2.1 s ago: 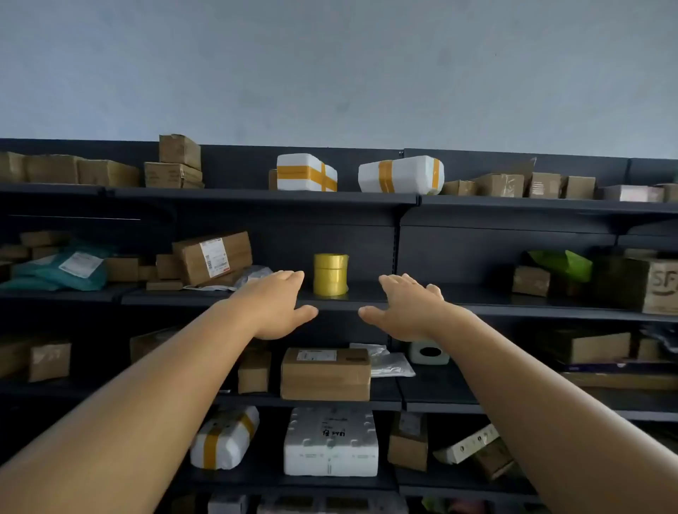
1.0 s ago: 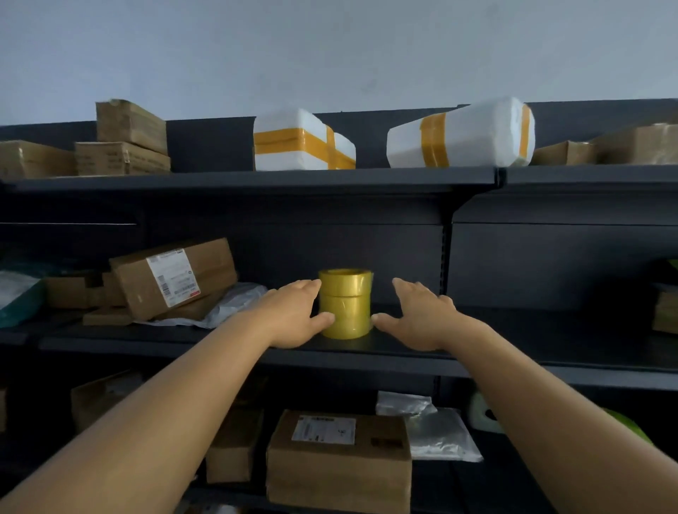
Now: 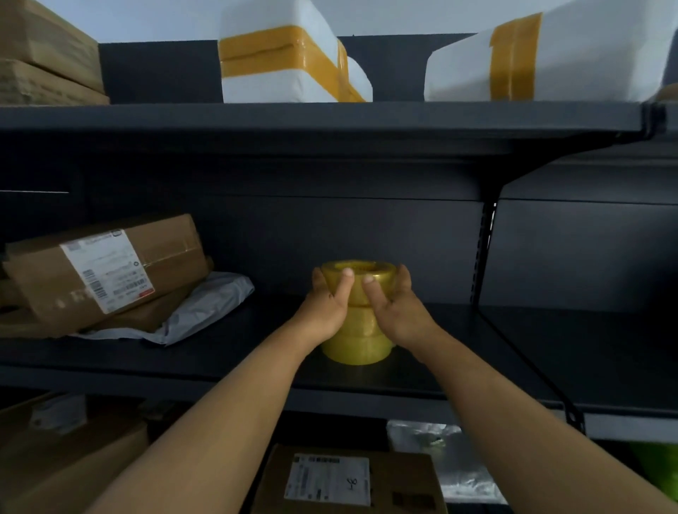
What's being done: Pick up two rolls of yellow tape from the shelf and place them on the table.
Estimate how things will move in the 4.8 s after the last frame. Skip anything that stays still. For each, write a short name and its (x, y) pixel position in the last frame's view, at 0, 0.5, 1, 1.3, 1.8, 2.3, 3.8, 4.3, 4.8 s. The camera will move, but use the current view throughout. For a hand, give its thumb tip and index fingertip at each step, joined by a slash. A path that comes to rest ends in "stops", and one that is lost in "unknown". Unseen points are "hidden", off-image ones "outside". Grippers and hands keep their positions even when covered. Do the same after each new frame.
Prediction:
stack of yellow tape rolls: (358, 323) (358, 325) (386, 329) (436, 372) outside hidden hidden hidden hidden
yellow tape roll: (359, 281) (358, 281) (386, 274) (438, 301) outside hidden hidden hidden hidden
left hand: (351, 261)/(321, 261) (347, 267)/(319, 261) (377, 260)/(332, 250) (437, 289)/(372, 264) outside/(552, 357) unknown
right hand: (363, 271)/(402, 259) (360, 269)/(397, 268) (396, 265)/(428, 254) (460, 294)/(482, 273) outside unknown

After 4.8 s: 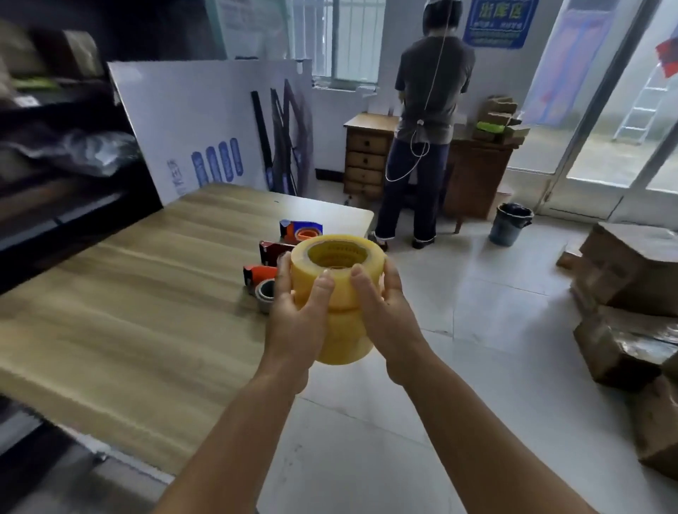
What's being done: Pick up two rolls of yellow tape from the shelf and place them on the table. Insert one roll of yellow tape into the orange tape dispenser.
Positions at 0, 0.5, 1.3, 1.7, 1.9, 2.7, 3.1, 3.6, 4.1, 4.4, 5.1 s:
stack of yellow tape rolls: (341, 320) (286, 288) (210, 286) (197, 281) (195, 284) stops
yellow tape roll: (338, 267) (270, 252) (189, 266) (176, 264) (174, 268) (177, 275) stops
left hand: (327, 265)/(293, 242) (261, 246)/(221, 243) (191, 266)/(153, 273) (177, 265)/(144, 273) (178, 270)/(145, 280) (204, 282)/(165, 305) (269, 285)/(240, 290) (258, 296)/(256, 300) (246, 301)/(243, 304) (251, 307)/(243, 312) (272, 303)/(250, 315)
right hand: (355, 261)/(369, 244) (282, 242)/(286, 231) (202, 265)/(193, 255) (190, 262)/(179, 257) (189, 265)/(177, 262) (202, 272)/(201, 256) (268, 282)/(247, 266) (278, 295)/(254, 278) (273, 303)/(247, 289) (275, 301)/(247, 288) (272, 297)/(245, 285)

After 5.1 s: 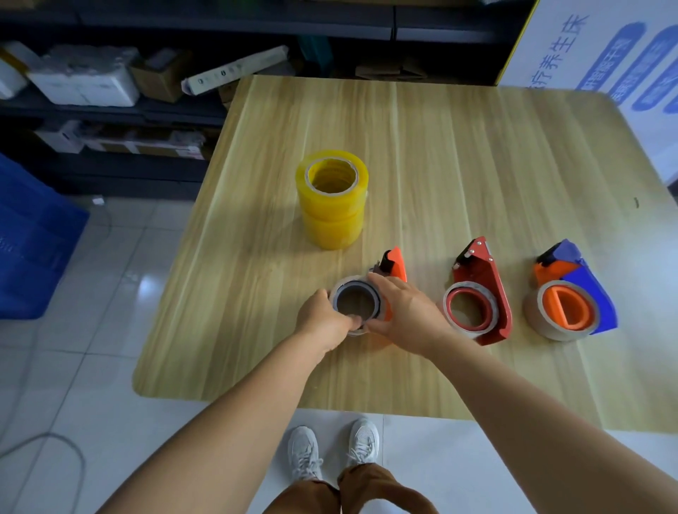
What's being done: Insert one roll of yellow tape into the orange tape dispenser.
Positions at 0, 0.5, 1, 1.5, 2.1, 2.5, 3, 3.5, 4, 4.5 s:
yellow tape roll: (333, 182) (333, 182) (333, 182) (333, 182) (333, 182) (333, 182) (332, 178) (331, 177) (367, 198) (360, 232)
orange tape dispenser: (383, 290) (382, 292) (398, 300) (380, 299) stops
thin beige tape roll: (356, 303) (354, 301) (350, 286) (305, 263) (252, 246) (253, 236) stops
left hand: (361, 318)/(337, 297) (341, 303)/(330, 275) (344, 282)/(333, 258) (325, 283)/(284, 232) (264, 256)/(229, 222) (269, 215)/(252, 180) (319, 175)/(294, 160) (304, 179)/(292, 158) (355, 203)/(330, 196) (329, 222)/(337, 237)
right hand: (360, 317)/(366, 267) (346, 325)/(362, 262) (338, 315)/(355, 247) (305, 289)/(322, 226) (264, 254)/(265, 215) (266, 216)/(269, 181) (339, 186)/(372, 167) (348, 188)/(366, 160) (396, 203)/(408, 185) (402, 217)/(389, 212)

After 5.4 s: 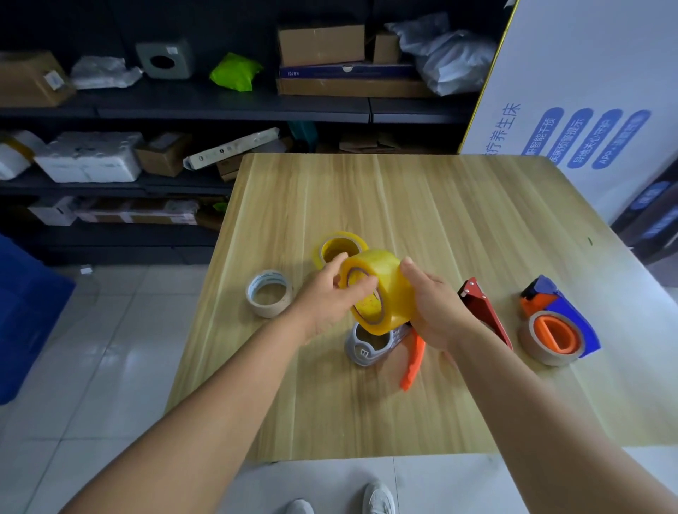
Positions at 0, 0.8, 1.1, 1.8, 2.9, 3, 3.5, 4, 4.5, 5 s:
yellow tape roll: (377, 291) (388, 290) (391, 302) (388, 317) (366, 329) (364, 332) (361, 340) (363, 343) (362, 350) (360, 349)
orange tape dispenser: (390, 343) (390, 343) (390, 343) (390, 343) (390, 343) (390, 343) (388, 342) (391, 358) (393, 365) (391, 366)
left hand: (376, 275)/(350, 250) (377, 275)/(372, 275) (373, 263)/(367, 272) (372, 262)/(364, 274) (344, 299)/(342, 316) (338, 303)/(339, 317) (362, 314)/(341, 321) (354, 337)/(346, 329) (349, 348)/(348, 334) (346, 340)/(345, 331)
right hand: (398, 258)/(382, 274) (393, 267)/(381, 277) (393, 280)/(379, 287) (376, 321)/(373, 293) (346, 341)/(357, 323) (343, 342)/(353, 327) (345, 373)/(352, 323) (354, 379)/(373, 310) (356, 390)/(374, 310) (353, 381)/(373, 312)

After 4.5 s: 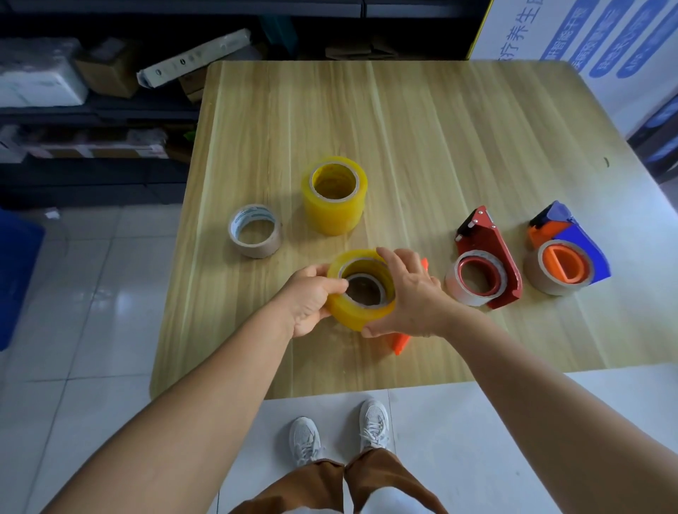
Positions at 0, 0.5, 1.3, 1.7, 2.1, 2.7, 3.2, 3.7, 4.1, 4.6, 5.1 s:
yellow tape roll: (362, 288) (360, 288) (352, 283) (353, 283) (350, 282) (353, 283) (349, 282) (347, 292) (348, 292) (357, 294) (355, 292)
orange tape dispenser: (395, 303) (394, 305) (384, 290) (384, 289) (382, 292) (381, 304) (381, 301) (376, 297) (376, 296) (382, 282) (383, 275)
left hand: (348, 287)/(346, 272) (344, 279)/(343, 270) (341, 278)/(325, 266) (341, 270)/(323, 267) (352, 287)/(343, 293) (352, 288)/(335, 289) (343, 285)/(332, 289) (340, 292)/(309, 280) (341, 295)/(296, 269) (345, 289)/(327, 277) (332, 286)/(328, 276)
right hand: (358, 330)/(374, 246) (354, 321)/(374, 248) (356, 326)/(359, 299) (359, 338)/(360, 306) (357, 294)/(360, 274) (367, 272)/(373, 244) (375, 256)/(368, 239) (362, 272)/(359, 251) (359, 273)/(361, 244) (376, 284)/(401, 234) (336, 299)/(354, 278)

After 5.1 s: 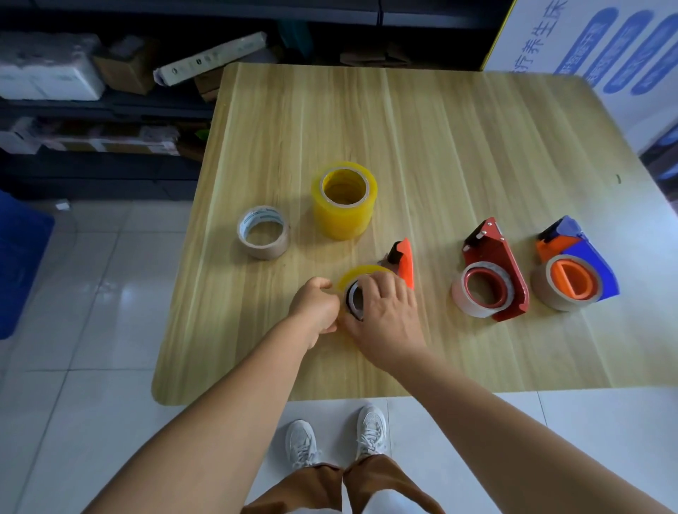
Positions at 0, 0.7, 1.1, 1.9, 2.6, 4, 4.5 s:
yellow tape roll: (360, 298) (391, 274) (406, 293) (395, 318) (383, 310) (390, 326) (389, 317)
orange tape dispenser: (390, 283) (400, 264) (394, 292) (370, 304) (359, 290) (367, 295) (375, 283)
left hand: (338, 291)/(334, 281) (387, 277)/(380, 242) (393, 271)/(385, 273) (365, 249)/(355, 264) (370, 221)/(360, 229) (381, 227)/(376, 238) (384, 286)/(383, 229)
right hand: (341, 304)/(360, 284) (395, 287)/(389, 278) (402, 265)/(395, 286) (361, 294)/(383, 279) (343, 310)/(370, 262) (366, 280)/(379, 279) (382, 264)/(386, 270)

